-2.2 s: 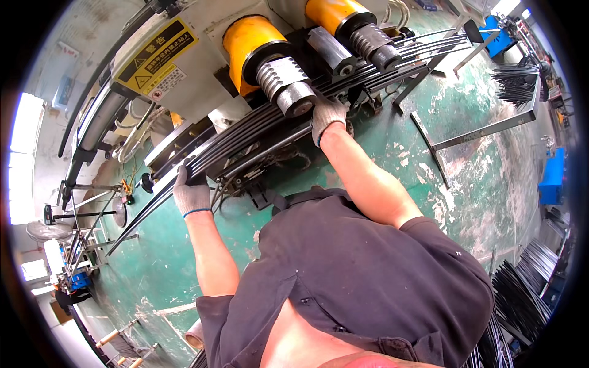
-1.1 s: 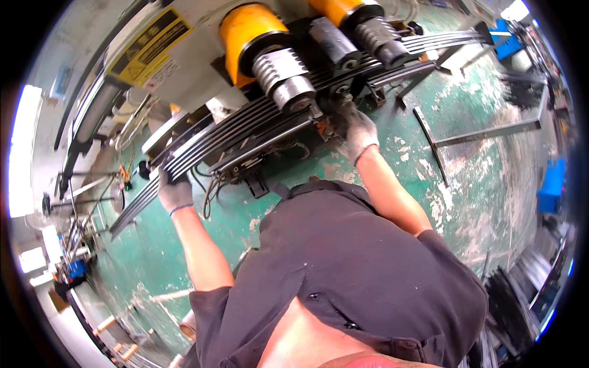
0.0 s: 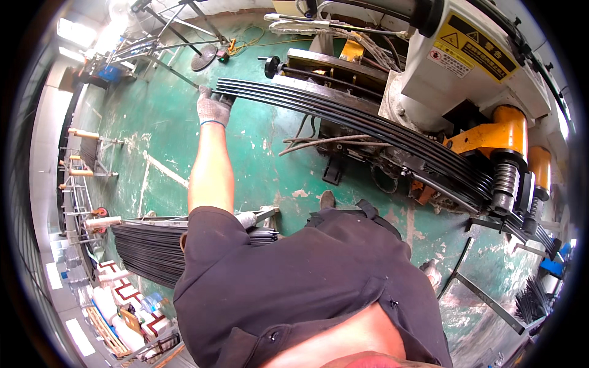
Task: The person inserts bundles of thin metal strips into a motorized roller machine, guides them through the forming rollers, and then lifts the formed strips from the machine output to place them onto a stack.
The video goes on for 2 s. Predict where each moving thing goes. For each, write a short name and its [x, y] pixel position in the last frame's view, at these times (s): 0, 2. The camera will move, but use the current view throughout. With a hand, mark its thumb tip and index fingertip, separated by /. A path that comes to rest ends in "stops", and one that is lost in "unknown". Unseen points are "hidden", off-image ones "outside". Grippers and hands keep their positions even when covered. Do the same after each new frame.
left hand: [203, 87]/[217, 83] [371, 161]/[378, 156]
right hand: [433, 256]/[427, 260] [438, 245]/[436, 249]

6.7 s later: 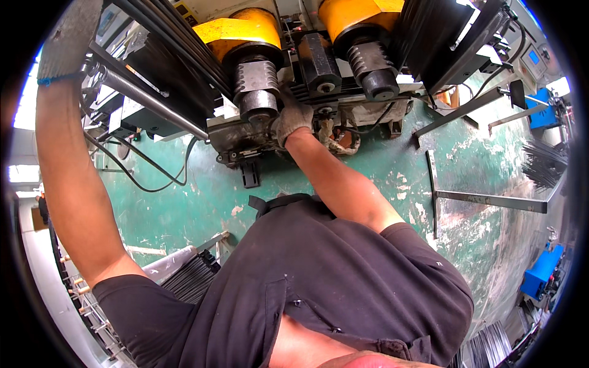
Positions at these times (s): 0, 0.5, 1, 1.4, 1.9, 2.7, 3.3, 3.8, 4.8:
bundle of thin black metal strips: [318, 99] [300, 97] [317, 129] [247, 268] outside outside outside hidden hidden
right hand: [281, 87]/[280, 86] [275, 91]/[276, 89] [289, 132]/[285, 130] [257, 180]/[255, 186] [141, 349]/[146, 344] unknown

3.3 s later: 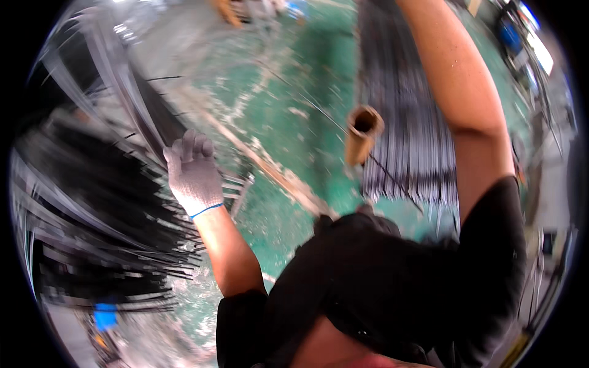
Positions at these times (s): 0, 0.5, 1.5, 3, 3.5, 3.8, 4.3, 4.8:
bundle of thin black metal strips: hidden hidden [451, 119] [447, 145] [416, 228] [430, 257] [454, 329] [468, 332]
left hand: [166, 150]/[182, 142] [361, 100]/[358, 95] [382, 115]/[380, 114] [408, 174]/[407, 174] [427, 184]/[432, 203] [458, 203]/[456, 218] [524, 262]/[515, 282] [520, 297]/[518, 299]
right hand: outside [422, 175]/[434, 175] [449, 162]/[449, 160] [434, 214]/[439, 214] [379, 310]/[383, 308] [373, 339]/[376, 338] outside outside

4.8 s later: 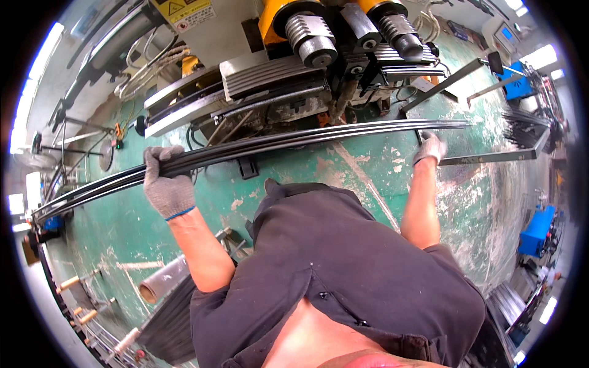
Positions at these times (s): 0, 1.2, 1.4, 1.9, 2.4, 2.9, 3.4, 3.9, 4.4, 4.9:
bundle of thin black metal strips: [258, 144] [273, 88] [271, 85] [273, 88] [254, 84] [257, 97] [210, 97] [184, 108] [190, 106] [263, 75]
left hand: [148, 155]/[151, 150] [163, 109]/[170, 103] [164, 112]/[166, 105] [148, 123]/[154, 113] [149, 124]/[157, 112] [190, 103]/[199, 98] [111, 164]/[116, 151] [98, 176]/[104, 167] [98, 173]/[104, 163] [124, 175]/[134, 167]
right hand: [423, 129]/[431, 124] [331, 74]/[333, 71] [327, 71]/[328, 73] [338, 80]/[334, 78] [352, 77]/[348, 80] [349, 99]/[345, 100] [361, 138]/[359, 143] [354, 172]/[356, 177] [344, 157]/[349, 160] [350, 145]/[353, 148]

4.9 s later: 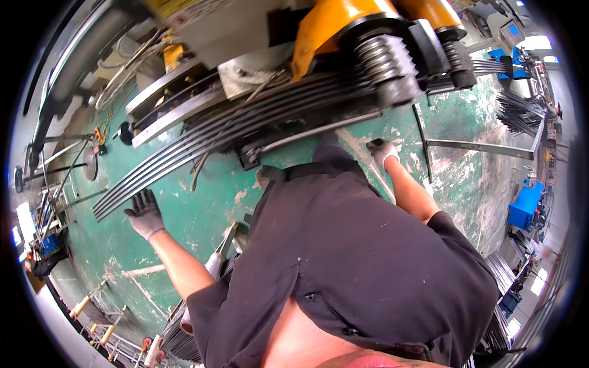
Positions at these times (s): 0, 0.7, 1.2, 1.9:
bundle of thin black metal strips: [294, 103] [294, 103] [294, 103] [303, 82]
left hand: [125, 210]/[133, 195] [263, 150]/[259, 139] [245, 154]/[248, 140] [162, 154]/[177, 126]
right hand: [369, 144]/[370, 145] [389, 131]/[390, 134] [383, 178]/[384, 179] [390, 94]/[381, 84]

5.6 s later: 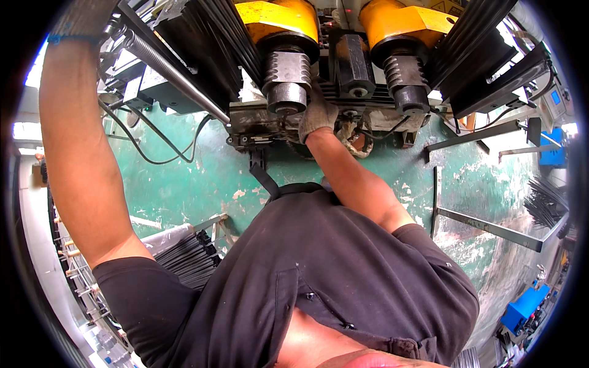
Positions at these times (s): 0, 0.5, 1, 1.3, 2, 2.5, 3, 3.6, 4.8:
bundle of thin black metal strips: [327, 99] [330, 97] [333, 131] [301, 220] outside outside outside hidden hidden
bundle of thin black metal strips: hidden hidden hidden hidden hidden hidden hidden [170, 257] [197, 264]
right hand: [314, 81]/[310, 80] [312, 84]/[312, 84] [323, 113]/[320, 108] [331, 166]/[330, 160] [117, 329]/[119, 321] unknown

